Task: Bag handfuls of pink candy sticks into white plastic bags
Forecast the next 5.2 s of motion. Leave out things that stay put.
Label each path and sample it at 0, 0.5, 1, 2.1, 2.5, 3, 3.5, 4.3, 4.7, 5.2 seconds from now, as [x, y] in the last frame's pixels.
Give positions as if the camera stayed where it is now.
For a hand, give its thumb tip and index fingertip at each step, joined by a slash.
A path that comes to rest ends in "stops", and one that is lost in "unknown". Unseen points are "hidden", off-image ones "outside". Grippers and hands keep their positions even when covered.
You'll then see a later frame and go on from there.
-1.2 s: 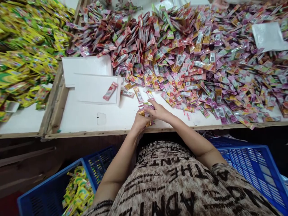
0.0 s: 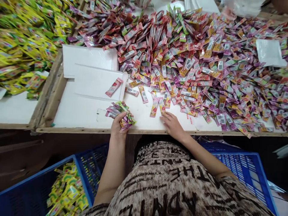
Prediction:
bunch of purple, green and pink candy sticks: [122, 115] [121, 115] [121, 114] [123, 113] [123, 114] [124, 114] [123, 114] [124, 114] [150, 114] [153, 114]
left hand: [127, 113]/[125, 107] [125, 113]/[124, 105] [125, 112]/[123, 105] [129, 112]/[126, 106] [130, 112]/[126, 107] [130, 112]/[127, 105] [130, 112]/[126, 105] [129, 113]/[127, 105] [158, 121]/[155, 110] [162, 119]/[156, 110]
right hand: [166, 123]/[160, 116] [157, 102]/[155, 96] [131, 44]/[134, 15] [197, 98]/[194, 95] [164, 114]/[161, 115] [174, 96]/[172, 97] [163, 125]/[162, 125] [157, 85]/[164, 84] [153, 106]/[151, 102] [164, 104]/[154, 99]

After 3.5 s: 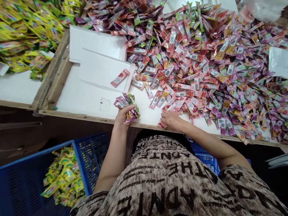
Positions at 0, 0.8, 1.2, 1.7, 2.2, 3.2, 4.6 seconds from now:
bunch of purple, green and pink candy sticks: [128, 107] [129, 107] [156, 110] [158, 110] [159, 105] [180, 111] hidden
white plastic bag: [106, 70] [106, 70] [106, 70] [106, 70] [106, 70] [104, 79] [111, 83]
left hand: [135, 106]/[131, 99] [134, 107]/[132, 99] [163, 117]/[160, 107] [166, 117]/[161, 106] [159, 114]/[164, 109] [123, 93]/[122, 87] [132, 100]/[135, 99]
right hand: [165, 122]/[165, 123] [164, 82]/[171, 81] [159, 102]/[157, 98] [171, 102]/[161, 95] [153, 120]/[155, 112] [173, 115]/[177, 110] [142, 100]/[141, 98]

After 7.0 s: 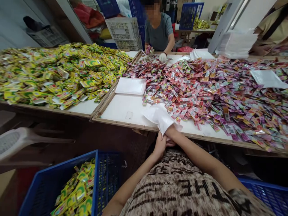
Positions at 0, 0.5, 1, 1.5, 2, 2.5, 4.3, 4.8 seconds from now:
white plastic bag: [161, 118] [160, 119] [163, 122] [164, 124] [166, 122] [166, 122] hidden hidden
left hand: [169, 134]/[166, 129] [169, 139]/[164, 134] [166, 139]/[165, 139] [168, 128]/[172, 124] [168, 140]/[170, 131] [169, 138]/[174, 133] unknown

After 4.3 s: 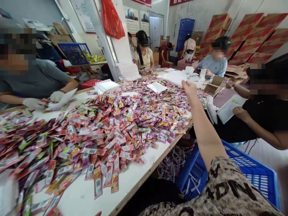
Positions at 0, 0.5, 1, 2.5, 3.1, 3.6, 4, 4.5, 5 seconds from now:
bunch of pink candy sticks: hidden hidden hidden [117, 167] [103, 186] [101, 200] outside outside outside

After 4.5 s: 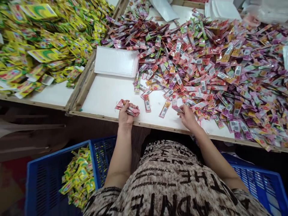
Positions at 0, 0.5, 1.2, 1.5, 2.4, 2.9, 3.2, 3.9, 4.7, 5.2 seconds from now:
bunch of pink candy sticks: [128, 108] [126, 107] [125, 108] [134, 108] [162, 110] [153, 117] [142, 111] [146, 109] [147, 114] [148, 113]
left hand: [130, 102]/[128, 102] [127, 102]/[126, 102] [128, 102]/[127, 102] [139, 105]/[139, 104] [170, 115]/[165, 104] [161, 115]/[157, 114] [145, 110]/[145, 112] [150, 110]/[149, 110] [150, 111]/[149, 108] [151, 109]/[150, 107]
right hand: [178, 114]/[175, 109] [158, 93]/[157, 88] [150, 78]/[149, 77] [153, 92]/[150, 92] [165, 117]/[162, 108] [184, 74]/[176, 68] [190, 28]/[201, 5] [203, 40]/[205, 32] [217, 99]/[216, 97] [226, 99]/[225, 98]

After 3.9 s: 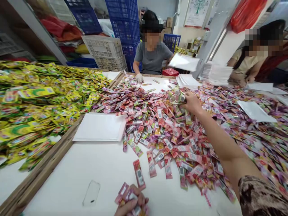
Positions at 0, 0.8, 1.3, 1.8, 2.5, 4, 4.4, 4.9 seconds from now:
bunch of pink candy sticks: [132, 200] [133, 214] [135, 210] [136, 211] [134, 209] outside [167, 214] outside
left hand: [138, 201]/[136, 197] [137, 208]/[137, 198] [139, 203]/[138, 194] [139, 203]/[138, 194] [140, 204]/[138, 194] outside/[170, 191] outside/[167, 184] [169, 215]/[164, 191]
right hand: [181, 106]/[182, 101] [215, 161]/[212, 157] [223, 159]/[221, 157] [220, 182]/[220, 178] [214, 178]/[217, 172] [175, 206]/[173, 193] [166, 193]/[163, 180] [158, 191]/[153, 186]

